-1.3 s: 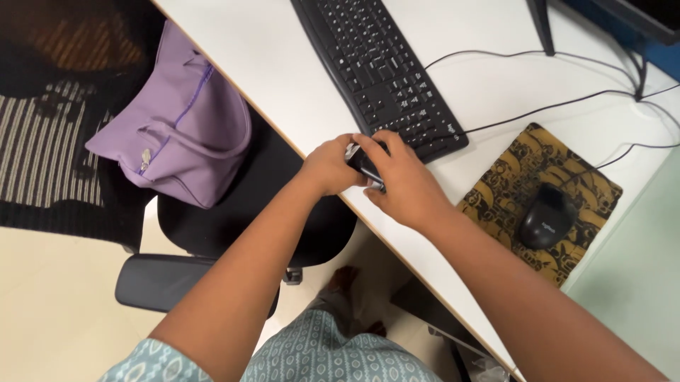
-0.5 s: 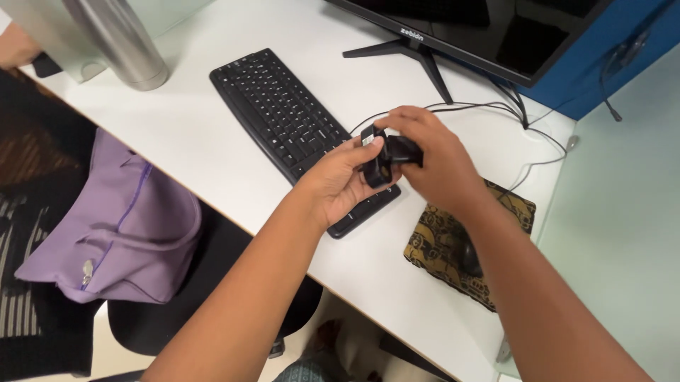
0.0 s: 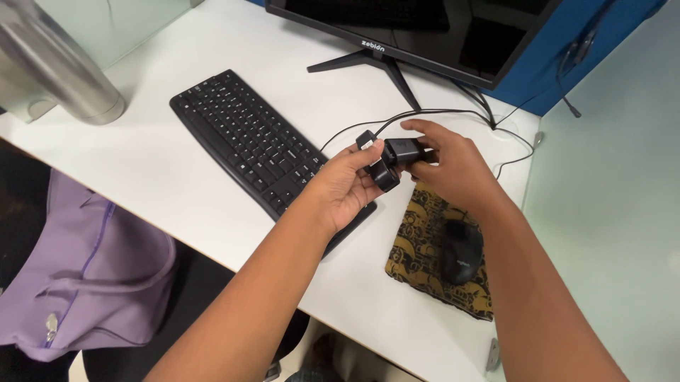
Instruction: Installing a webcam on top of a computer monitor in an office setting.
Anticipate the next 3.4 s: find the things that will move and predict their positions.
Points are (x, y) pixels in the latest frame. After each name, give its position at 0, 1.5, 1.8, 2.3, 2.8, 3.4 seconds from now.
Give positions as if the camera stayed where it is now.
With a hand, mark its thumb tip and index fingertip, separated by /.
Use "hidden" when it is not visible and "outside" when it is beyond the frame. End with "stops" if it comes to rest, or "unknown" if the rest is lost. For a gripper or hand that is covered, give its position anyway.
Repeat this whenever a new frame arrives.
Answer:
black clip-on webcam: (389, 157) (436, 149) (445, 145) (474, 145) (483, 141) (553, 73)
left hand: (380, 142)/(380, 146) (426, 133)/(428, 149) (436, 129)/(433, 138) (473, 126)/(458, 127) (474, 121)/(468, 128) (536, 57)/(542, 62)
right hand: (413, 170)/(406, 122) (474, 138)/(462, 102) (480, 139)/(466, 101) (496, 149)/(487, 109) (509, 137)/(507, 111) (546, 84)/(572, 45)

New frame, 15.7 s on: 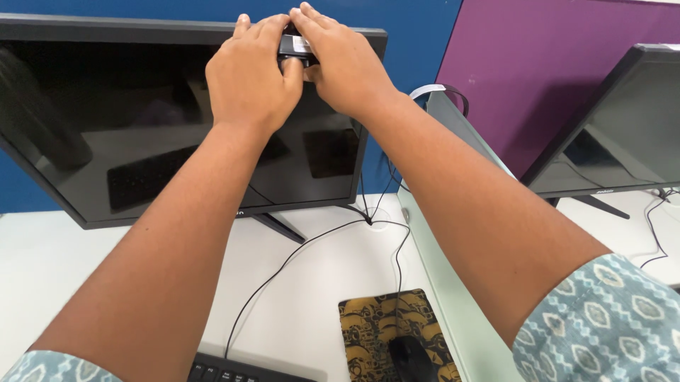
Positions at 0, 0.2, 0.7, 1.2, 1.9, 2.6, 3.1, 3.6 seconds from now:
left hand: (288, 59)/(282, 16) (299, 47)/(284, 18) (299, 43)/(281, 26) (299, 45)/(284, 26) (291, 36)/(271, 16) (288, 42)/(279, 28) (292, 47)/(268, 28) (286, 47)/(263, 31)
right hand: (311, 72)/(295, 8) (311, 63)/(295, 9) (317, 69)/(294, 11) (314, 71)/(295, 11) (292, 74)/(277, 4) (300, 75)/(291, 26) (314, 74)/(305, 22) (310, 71)/(300, 17)

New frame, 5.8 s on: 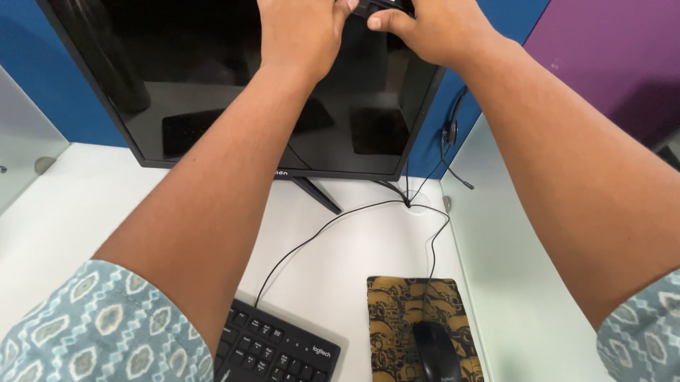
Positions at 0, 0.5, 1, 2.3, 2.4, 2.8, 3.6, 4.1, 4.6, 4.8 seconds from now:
black clip-on webcam: (374, 6) outside outside outside outside outside outside outside outside outside
right hand: (372, 22)/(392, 3) (380, 11)/outside (380, 10)/outside (375, 11)/outside (377, 12)/outside (377, 16)/outside (375, 19)/outside (401, 40)/outside (401, 18)/outside (387, 7)/outside

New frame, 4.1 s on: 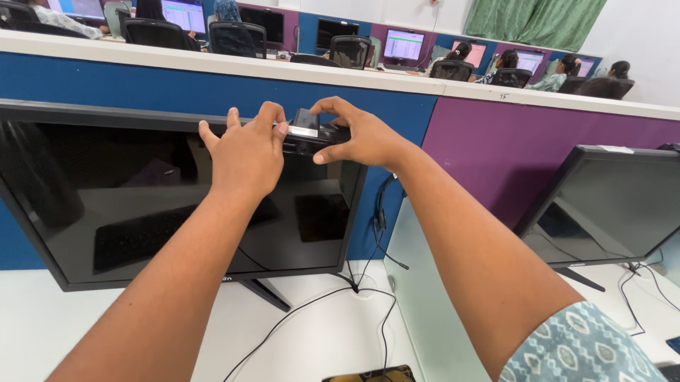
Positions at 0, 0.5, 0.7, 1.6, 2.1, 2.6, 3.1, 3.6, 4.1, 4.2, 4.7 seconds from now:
black clip-on webcam: (308, 136) (307, 134) (300, 130) (265, 130) (266, 131) (267, 131) (260, 130) (260, 130) hidden hidden hidden
left hand: (282, 127)/(277, 119) (292, 132)/(279, 122) (281, 125)/(270, 117) (250, 130)/(240, 121) (253, 131)/(243, 122) (252, 132)/(246, 109) (256, 151)/(231, 104) (249, 221)/(210, 174) (189, 365)/(138, 334) outside/(117, 366) outside
right hand: (318, 167)/(313, 111) (316, 151)/(324, 136) (304, 145)/(313, 132) (266, 153)/(267, 105) (268, 156)/(265, 116) (271, 160)/(264, 106) (267, 173)/(257, 121) (244, 240)/(220, 198) outside/(154, 354) outside outside

